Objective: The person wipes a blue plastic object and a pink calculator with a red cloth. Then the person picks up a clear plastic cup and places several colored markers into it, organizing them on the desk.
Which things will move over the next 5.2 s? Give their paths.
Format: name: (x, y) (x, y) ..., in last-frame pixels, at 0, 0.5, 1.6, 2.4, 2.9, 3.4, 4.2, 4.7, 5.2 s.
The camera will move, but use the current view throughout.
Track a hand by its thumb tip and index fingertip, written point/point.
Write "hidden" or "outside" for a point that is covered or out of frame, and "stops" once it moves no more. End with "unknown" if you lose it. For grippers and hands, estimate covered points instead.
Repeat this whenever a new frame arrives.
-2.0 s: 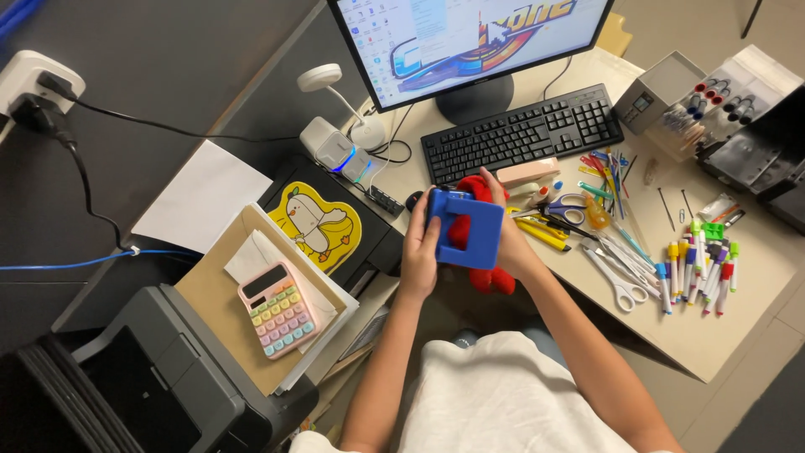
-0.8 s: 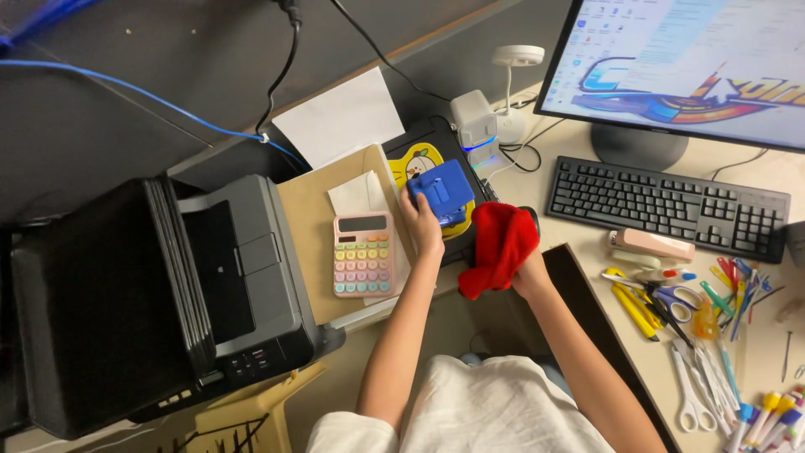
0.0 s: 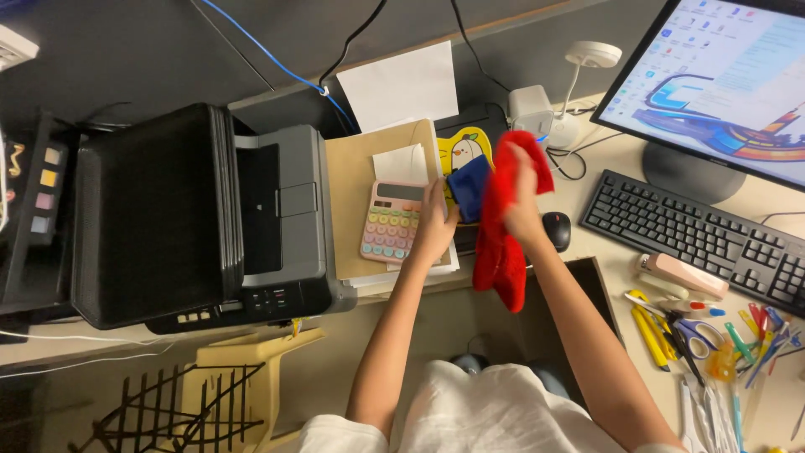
pink calculator: (395, 223) (392, 214) (450, 206) (607, 241) (588, 264) (576, 254) (561, 268) (516, 240) (469, 222)
red cloth: (508, 220) (489, 223) (537, 227) (569, 312) (593, 309) (618, 283) (589, 276) (537, 244) (506, 263)
left hand: (456, 205)/(443, 176) (446, 197)/(443, 178) (434, 221)/(441, 190) (586, 268)/(590, 226) (557, 256)/(586, 259) (538, 243)/(572, 248) (531, 242)/(572, 252) (491, 224)/(534, 217) (440, 230)/(459, 208)
right hand: (498, 187)/(511, 144) (474, 162)/(472, 149) (571, 212)/(542, 186) (578, 282)/(596, 258) (621, 295)/(612, 278) (566, 274)/(590, 243) (553, 271)/(576, 250) (517, 296)/(520, 270) (478, 301)/(471, 266)

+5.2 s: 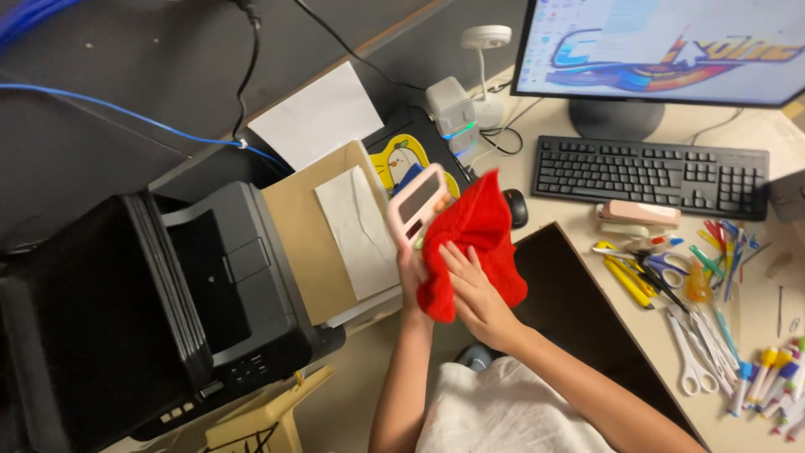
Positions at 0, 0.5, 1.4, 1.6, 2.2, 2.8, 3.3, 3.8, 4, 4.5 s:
pink calculator: (424, 219) (407, 251) (356, 330) stops
red cloth: (474, 245) (474, 246) (519, 269) (555, 295) (709, 386) (755, 381) (715, 403) stops
left hand: (401, 233)/(415, 205) (362, 254)/(384, 241) (517, 309)/(498, 256) (521, 317)/(529, 297) (722, 393)/(733, 365) (739, 381)/(774, 370) outside outside outside outside
right hand: (459, 291)/(441, 260) (490, 222)/(486, 217) (552, 272)/(540, 253) (610, 309)/(606, 284) (703, 452)/(779, 412) (757, 414)/(800, 404) outside outside outside outside

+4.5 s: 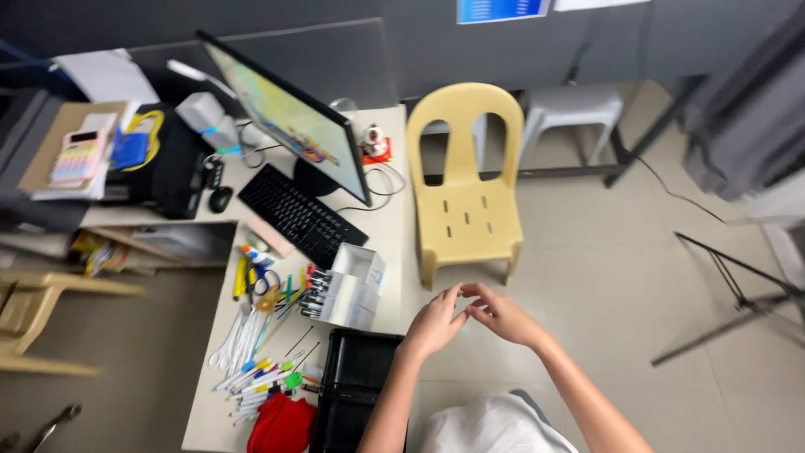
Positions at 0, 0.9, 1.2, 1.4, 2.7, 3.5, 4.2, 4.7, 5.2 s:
red cloth: (282, 425) (282, 425) (282, 425) (282, 425) (282, 425) (282, 425) (282, 425) (255, 346) (268, 320)
clear plastic cup: (343, 108) (343, 108) (400, 111) (422, 102) outside outside (117, 414) (143, 329) (186, 299)
left hand: (466, 313)/(456, 283) (455, 188)/(438, 175) (458, 181)/(443, 171) (466, 182)/(441, 169) outside outside (152, 433)/(118, 391) (159, 352)/(144, 309) (189, 321)/(187, 280)
right hand: (469, 310)/(463, 290) (403, 149)/(395, 142) (405, 140)/(399, 138) (435, 137)/(426, 134) outside outside (135, 428)/(137, 391) (253, 359)/(249, 338) (271, 332)/(273, 322)

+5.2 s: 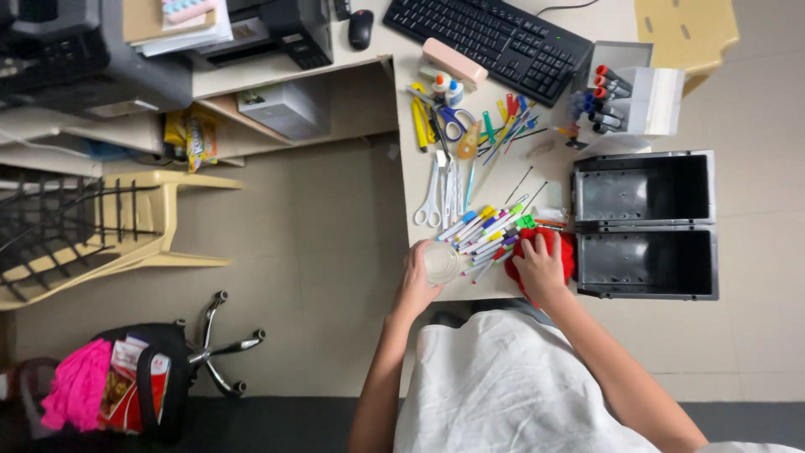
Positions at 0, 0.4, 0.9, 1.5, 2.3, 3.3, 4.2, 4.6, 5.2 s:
red cloth: (543, 258) (549, 240) stops
clear plastic cup: (439, 262) (429, 251) (441, 233) (441, 233) (441, 233) (441, 233) (443, 240) (446, 239) (452, 234)
bunch of yellow and blue capped markers: hidden hidden hidden (494, 202) (506, 191) (480, 210) hidden hidden hidden
left hand: (444, 285)/(428, 240) (425, 278)/(428, 225) (418, 218)/(434, 201) (492, 214)/(490, 194) (504, 200)/(498, 197) (466, 227)/(470, 219) (437, 252)/(472, 236) (428, 255)/(462, 236) (424, 251)/(445, 243)
right hand: (524, 270)/(517, 258) (482, 249)/(486, 236) (475, 245)/(481, 239) (491, 214)/(500, 224) (488, 209)/(488, 215) (475, 214)/(495, 207) (439, 249)/(448, 239) (428, 253)/(436, 240) (434, 259)/(435, 244)

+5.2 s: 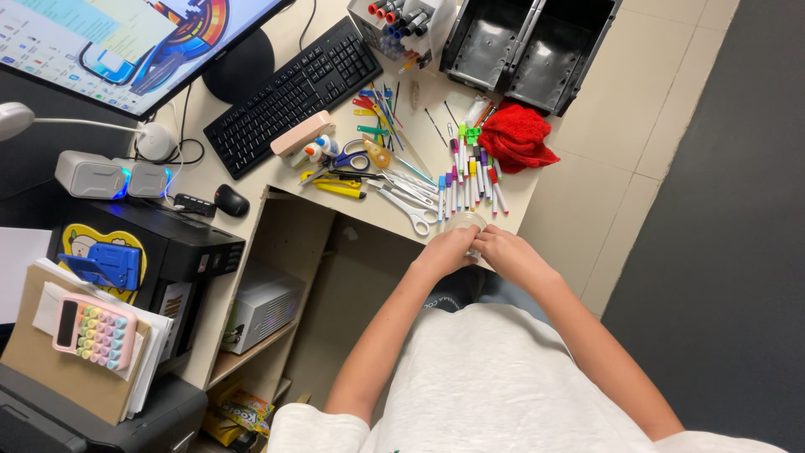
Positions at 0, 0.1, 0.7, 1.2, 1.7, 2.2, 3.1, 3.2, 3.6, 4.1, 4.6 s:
red-capped marker: (498, 190) (498, 190) (498, 190) (497, 196) (494, 251) hidden hidden hidden hidden hidden hidden
green-capped marker: hidden hidden hidden hidden hidden hidden (460, 185) (463, 194) (487, 224) hidden hidden
left hand: (474, 262)/(474, 239) (472, 261)/(473, 241) (469, 256)/(475, 251) (478, 256)/(475, 253) (481, 259)/(482, 226) (484, 258)/(483, 244) (487, 249)/(481, 244) (485, 248)/(478, 241) (487, 247)/(469, 220) (487, 248)/(475, 229) (493, 254)/(484, 236)
right hand: (487, 254)/(473, 248) (490, 255)/(475, 249) (509, 221)/(504, 210) (497, 202)/(503, 196) (492, 253)/(493, 241) (505, 218)/(506, 213) (479, 206)/(468, 211) (483, 214)/(470, 214) (483, 234)/(475, 227) (484, 217)/(477, 209) (446, 143)/(440, 130)

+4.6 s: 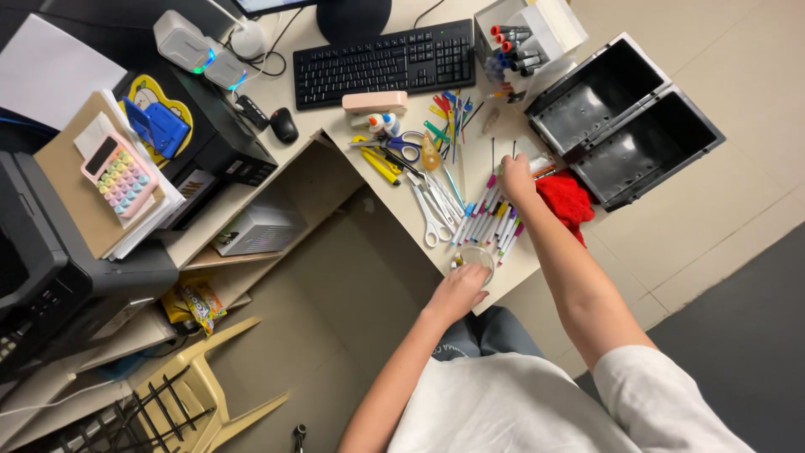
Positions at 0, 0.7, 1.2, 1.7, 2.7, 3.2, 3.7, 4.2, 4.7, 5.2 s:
clear plastic cup: (473, 266) (475, 265) (476, 253) (489, 267) (437, 268) (427, 256) (434, 248) (444, 238) (455, 239) (443, 249)
bunch of yellow and blue capped markers: (458, 262) (477, 268) (474, 242) (481, 257) (429, 259) (420, 249) (427, 240) (437, 233) (448, 233) (436, 241)
red-capped marker: hidden (471, 275) (472, 247) (490, 254) (445, 257) (434, 249) (442, 241) (451, 234) (466, 236) (459, 246)
green-capped marker: hidden (473, 261) (469, 239) (476, 251) (434, 254) (424, 244) (432, 235) (441, 229) (453, 228) (441, 237)
green-capped marker: (499, 180) (498, 173) (500, 172) (466, 251) (422, 259) (405, 235) (413, 227) (423, 227) (447, 228) (440, 234)
bunch of pink and blue capped markers: hidden hidden hidden hidden (492, 190) (474, 221) (470, 219) (486, 198) (458, 243) (447, 253)
left hand: (486, 295)/(487, 275) (485, 295)/(468, 238) (462, 257)/(446, 236) (485, 263)/(466, 233) (452, 281)/(421, 242) (441, 271)/(414, 231) (445, 268)/(422, 222) (454, 260)/(432, 212) (464, 263)/(443, 213) (454, 272)/(432, 224)
right hand: (501, 175)/(502, 161) (500, 171)/(500, 155) (495, 159)/(500, 143) (474, 209)/(479, 186) (485, 187)/(492, 167) (469, 218)/(478, 203) (463, 219)/(471, 204) (492, 197)/(502, 183) (486, 228)/(489, 218) (477, 209)/(479, 198)

